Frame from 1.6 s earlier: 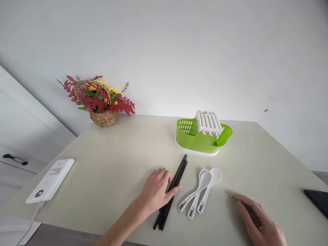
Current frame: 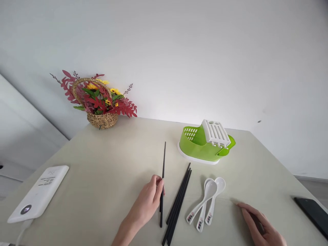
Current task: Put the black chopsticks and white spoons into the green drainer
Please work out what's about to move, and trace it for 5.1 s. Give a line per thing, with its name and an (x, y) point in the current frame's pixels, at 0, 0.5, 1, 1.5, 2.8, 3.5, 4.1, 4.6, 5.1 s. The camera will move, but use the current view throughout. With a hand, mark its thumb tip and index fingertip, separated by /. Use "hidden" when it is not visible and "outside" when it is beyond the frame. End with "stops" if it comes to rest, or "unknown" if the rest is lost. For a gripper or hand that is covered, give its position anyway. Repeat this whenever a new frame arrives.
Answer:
pair of black chopsticks: (162, 184) (178, 157) (183, 155) (186, 162) (201, 125) stops
pair of black chopsticks: (177, 201) (177, 201) (177, 201) (177, 201) (177, 201) (177, 201) (177, 191) (176, 190) (175, 194)
left hand: (164, 181)/(163, 192) (174, 172)/(174, 169) (177, 168)/(177, 170) (180, 171)/(182, 173) (180, 175)/(178, 181) (184, 188)/(183, 184) (182, 184)/(181, 181) (179, 183)/(182, 177) (181, 185)/(184, 178)
right hand: (244, 213)/(241, 208) (197, 174)/(192, 160) (182, 158)/(181, 167) (194, 157)/(192, 163) (212, 109)/(214, 107) (242, 192)/(239, 192) (234, 198)/(232, 199) stops

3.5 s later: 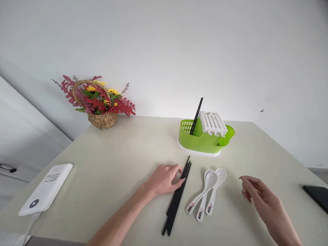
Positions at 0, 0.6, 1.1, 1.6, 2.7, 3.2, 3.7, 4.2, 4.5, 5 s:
pair of black chopsticks: (177, 192) (177, 183) (175, 182) (175, 186) (169, 178) (161, 161) (161, 162) (162, 162) (171, 161) (183, 159)
left hand: (183, 180)/(181, 176) (180, 176)/(179, 173) (177, 176)/(180, 169) (180, 177)/(182, 170) (172, 175)/(171, 170) (162, 160)/(162, 161) (162, 160)/(161, 162) (162, 164)/(164, 164) (170, 163)/(171, 164) (181, 167)/(179, 166)
right hand: (241, 181)/(240, 182) (234, 188)/(233, 189) (234, 187)/(232, 187) (233, 188)/(232, 189) (235, 187)/(233, 188) (235, 188)/(234, 189) (234, 189)/(233, 189) (234, 189)/(234, 190) (237, 187)/(236, 188) (194, 160)/(190, 144)

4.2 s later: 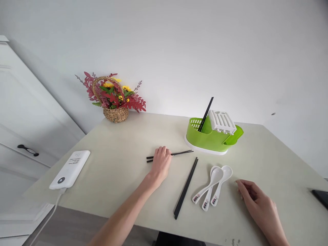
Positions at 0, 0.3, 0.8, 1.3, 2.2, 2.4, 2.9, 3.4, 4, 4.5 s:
pair of black chopsticks: (169, 155) (177, 154) (190, 151) (187, 151) (223, 100) (204, 111) (206, 113) stops
pair of black chopsticks: (186, 188) (186, 188) (186, 188) (186, 188) (186, 188) (186, 188) (186, 188) (186, 188) (179, 180) (166, 152)
left hand: (169, 156)/(171, 157) (177, 155)/(178, 156) (189, 157)/(187, 157) (187, 160)/(189, 158) (184, 158)/(184, 163) (184, 159)/(183, 165) (185, 160)/(184, 165) (192, 177)/(182, 175) (181, 175)/(182, 168) (170, 151)/(169, 151)
right hand: (238, 183)/(238, 185) (241, 181)/(239, 183) (203, 149)/(199, 136) (190, 138)/(198, 150) (242, 79)/(237, 87) (209, 94)/(210, 101) (213, 98)/(214, 96) (242, 168)/(239, 168) (251, 191)/(248, 193) (249, 193)/(246, 191)

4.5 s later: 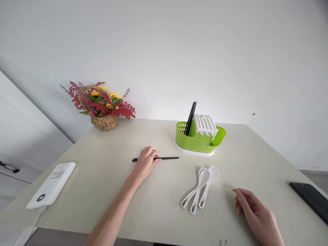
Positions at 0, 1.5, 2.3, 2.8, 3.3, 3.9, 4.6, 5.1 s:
pair of black chopsticks: (156, 159) (150, 153) (187, 166) (180, 160) (183, 160) (211, 110) (186, 120) (186, 119)
left hand: (160, 157)/(159, 158) (154, 151)/(153, 154) (179, 167)/(178, 169) (178, 166)/(183, 169) (181, 170)/(186, 172) (178, 168)/(179, 165) (177, 166)/(179, 167) (178, 165)/(178, 171)
right hand: (236, 194)/(234, 193) (235, 192)/(233, 191) (194, 169)/(193, 161) (180, 148)/(186, 158) (182, 149)/(193, 159) (222, 97)/(224, 110) (187, 108)/(188, 109) unknown

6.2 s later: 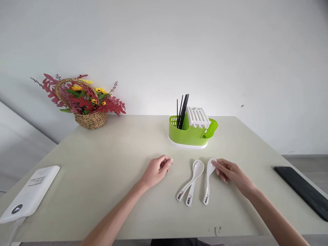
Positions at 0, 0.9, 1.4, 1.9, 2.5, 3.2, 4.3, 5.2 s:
white spoon: (209, 178) (185, 117) (185, 119) (182, 129) stops
white spoon: (192, 180) (192, 180) (192, 180) (192, 180) (192, 180) (192, 179) (190, 180) (174, 177)
white spoon: (193, 187) (193, 187) (193, 187) (193, 187) (193, 187) (193, 187) (194, 185) (182, 183)
left hand: (172, 161)/(171, 167) (171, 164)/(172, 171) (172, 164)/(172, 171) (171, 164)/(172, 171) (171, 166)/(171, 172) (173, 164)/(172, 170) (172, 166)/(172, 172) (177, 167)/(175, 172)
right hand: (213, 161)/(216, 170) (200, 115)/(198, 115) (195, 119)/(192, 118) (189, 130)/(185, 128) (204, 149)/(204, 143) (198, 168)/(203, 179) (200, 169)/(205, 181) (188, 170)/(192, 182)

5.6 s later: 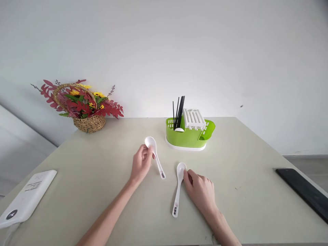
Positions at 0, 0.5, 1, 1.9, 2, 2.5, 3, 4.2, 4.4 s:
white spoon: (156, 156) (165, 112) (166, 123) (170, 126) stops
white spoon: (179, 187) (179, 187) (179, 187) (179, 186) (180, 187) (171, 175) (140, 132) (166, 118) (167, 119)
left hand: (153, 147)/(152, 153) (161, 110)/(157, 112) (165, 123)/(167, 123) (154, 139)/(156, 143) (155, 140)/(157, 144) (169, 156)/(165, 163) (136, 137)/(136, 137) (163, 118)/(166, 116) (164, 120)/(168, 119)
right hand: (186, 172)/(190, 185) (186, 172)/(188, 183) (186, 172)/(188, 183) (183, 173)/(187, 182) (183, 172)/(187, 182) (170, 159)/(174, 168) (174, 153)/(175, 161) stops

